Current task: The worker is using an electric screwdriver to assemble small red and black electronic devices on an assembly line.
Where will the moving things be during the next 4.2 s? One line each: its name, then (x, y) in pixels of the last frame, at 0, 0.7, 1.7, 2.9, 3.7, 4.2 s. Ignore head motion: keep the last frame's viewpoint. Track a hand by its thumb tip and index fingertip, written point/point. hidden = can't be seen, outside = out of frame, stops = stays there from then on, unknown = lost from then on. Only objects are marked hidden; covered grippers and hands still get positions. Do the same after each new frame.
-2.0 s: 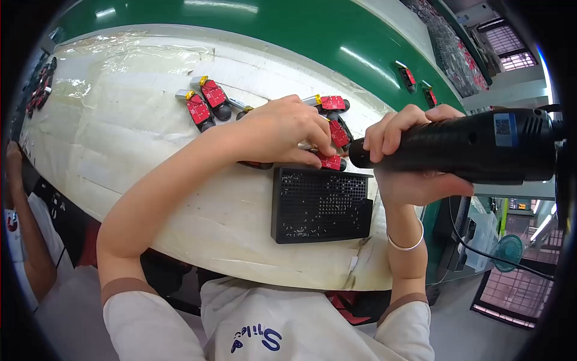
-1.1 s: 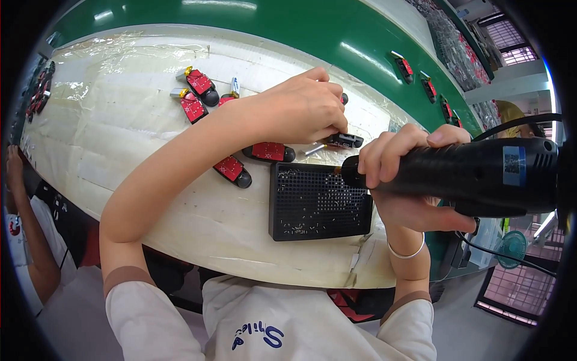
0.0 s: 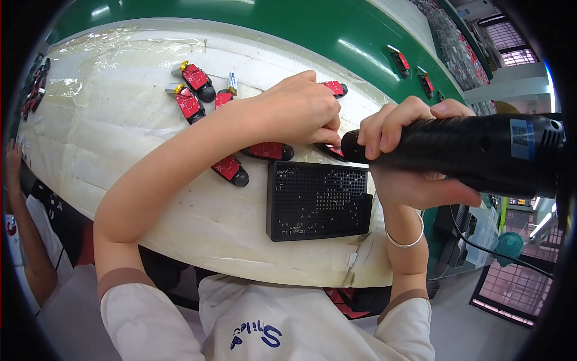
black electric screwdriver: (455, 149) (455, 182) (459, 146) (463, 174) (456, 159) (454, 168)
red and black device: (334, 88) (334, 88) (334, 88) (342, 151) (339, 151) (338, 153)
left hand: (335, 144)/(322, 133) (325, 142)/(331, 129) (315, 151)/(322, 140) (323, 150)/(331, 144) (322, 149)/(326, 144) (319, 147)/(330, 141)
right hand: (478, 232)/(441, 101) (480, 261)/(452, 136) (480, 225)/(444, 100) (488, 257)/(472, 125) (487, 240)/(449, 112) (481, 254)/(460, 120)

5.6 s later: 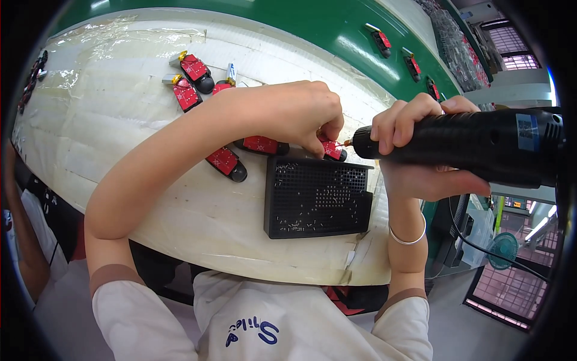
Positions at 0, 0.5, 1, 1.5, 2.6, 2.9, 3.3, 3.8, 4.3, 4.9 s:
black electric screwdriver: (460, 145) (463, 169) (467, 170) (472, 172) (472, 175) (483, 176) (493, 169) (485, 158) (472, 152) (467, 149)
red and black device: (332, 149) (331, 154) (331, 154) (331, 154) (331, 154) (294, 136) (256, 92) stops
red and black device: (381, 42) (381, 42) (381, 42) (381, 42) (381, 42) (381, 42) (369, 34) (362, 149) (350, 148) (346, 146)
left hand: (315, 153)/(323, 139) (342, 155)/(341, 144) (345, 155)/(337, 149) (348, 158)/(342, 152) (348, 165)/(345, 159) (327, 132)/(307, 127) (355, 29)/(372, 28) (337, 143)/(341, 133) (337, 153)/(338, 141) (338, 149)/(339, 138)
right hand: (482, 226)/(450, 95) (497, 256)/(497, 123) unknown

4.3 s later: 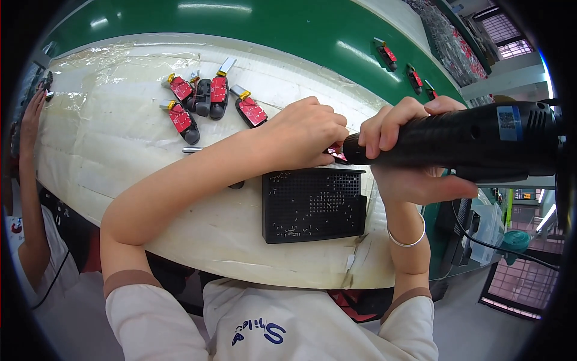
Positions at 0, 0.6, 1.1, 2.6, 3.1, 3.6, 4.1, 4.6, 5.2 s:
black electric screwdriver: (453, 142) (447, 140) (442, 167) (441, 133) (463, 122) (443, 89) (413, 96) (371, 90) (376, 85)
red and black device: (337, 153) (335, 152) (325, 152) (327, 155) (319, 151) (344, 145) stops
left hand: (329, 160)/(330, 148) (330, 156)/(330, 144) (315, 154)/(328, 137) (315, 158)/(324, 147) (305, 155)/(320, 139) outside unknown
right hand: (482, 222)/(434, 99) (477, 216)/(421, 96) (479, 248)/(434, 128) (484, 207)/(429, 89) (493, 179)/(439, 80) (412, 84)/(424, 81) (366, 95)/(393, 86) (351, 115)/(376, 102) (343, 114)/(370, 96)

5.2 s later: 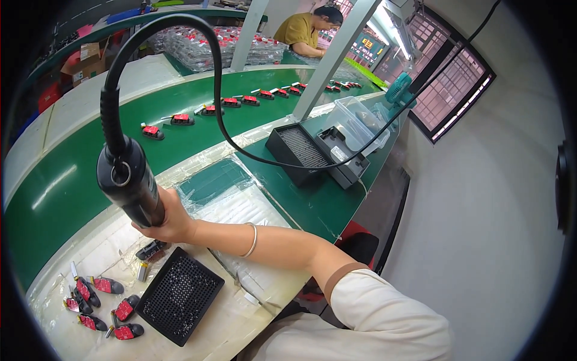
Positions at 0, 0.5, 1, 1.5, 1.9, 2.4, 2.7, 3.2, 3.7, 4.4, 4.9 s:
black electric screwdriver: (132, 185) (129, 188) (126, 187) (135, 188) (152, 170) (161, 155) (171, 148) (177, 149) (177, 158) (193, 170) (179, 198)
red and black device: (151, 250) (151, 250) (151, 250) (151, 250) (151, 250) (151, 250) (131, 246) (49, 294) hidden hidden hidden
right hand: (136, 227)/(135, 196) (136, 225)/(138, 198) (134, 223)/(137, 193) (140, 226)/(141, 197) (140, 224)/(140, 186) (139, 209)/(141, 198) (143, 202)/(146, 189) (148, 192)/(152, 181) (147, 205)/(150, 193) (155, 214)/(159, 195) (148, 228)/(151, 216)

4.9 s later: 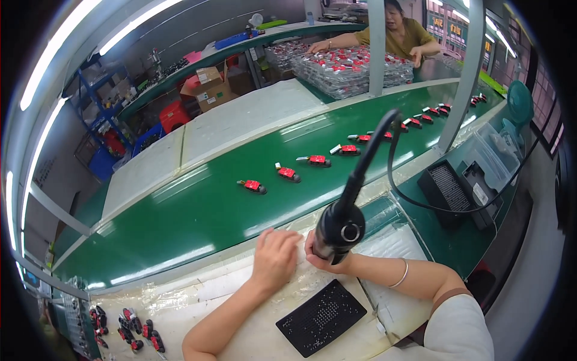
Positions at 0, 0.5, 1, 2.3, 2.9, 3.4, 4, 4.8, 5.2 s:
black electric screwdriver: (338, 233) (304, 227) (294, 232) (277, 243) (267, 243) (271, 218) (274, 237) (288, 226) (289, 227)
red and black device: (253, 186) (257, 188) (274, 187) (285, 187) (277, 193) (268, 280) (283, 286) (288, 288) (288, 288)
red and black device: (288, 173) (288, 173) (288, 173) (294, 173) (289, 181) (274, 265) (282, 268) (278, 274) (266, 264)
left hand: (293, 249)/(295, 237) (260, 195)/(260, 179) (267, 196)/(271, 184) (283, 194)/(282, 183) (276, 201)/(272, 191) (265, 288)/(260, 273) (278, 292)/(275, 272) (280, 290)/(276, 275) (259, 270)/(258, 259)
right hand: (304, 257)/(308, 247) (295, 259)/(300, 241) (295, 257)/(301, 235) (288, 261)/(292, 239) (281, 261)/(289, 240) (280, 248)/(289, 231) (288, 256)/(291, 234) stops

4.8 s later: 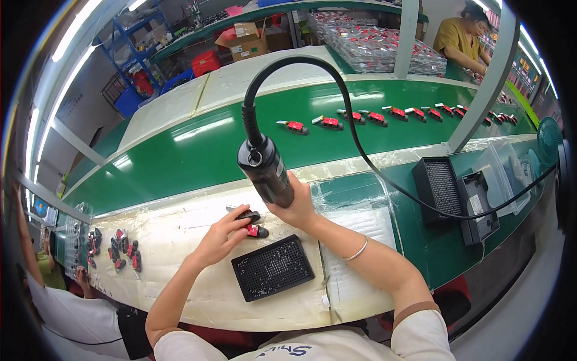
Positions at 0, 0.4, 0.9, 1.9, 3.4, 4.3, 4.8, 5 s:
black electric screwdriver: (267, 173) (268, 174) (267, 174) (254, 188) (290, 156) (293, 146) (304, 153) (306, 155)
red and black device: (248, 216) (242, 205) (239, 210) stops
red and black device: (297, 127) (297, 127) (297, 127) (348, 140) (388, 140) (211, 247) (270, 231) (270, 230)
red and black device: (331, 123) (331, 123) (331, 123) (352, 129) (390, 126) (206, 233) (255, 224) (253, 223)
red and black device: (355, 117) (355, 117) (355, 117) (355, 117) hidden (195, 222) (241, 212) (239, 210)
left hand: (248, 233)/(250, 219) (238, 211)/(238, 200) (243, 205)/(244, 197) (341, 147)/(339, 137) (383, 146)/(384, 135) (214, 251)/(211, 239) (271, 238)/(261, 223) (271, 240)/(262, 223)
right hand: (262, 198)/(273, 181) (263, 201)/(272, 182) (264, 201)/(272, 180) (260, 208)/(268, 187) (270, 188)/(280, 176) (272, 167)/(279, 144) (290, 170)/(292, 144) (298, 171)/(294, 141)

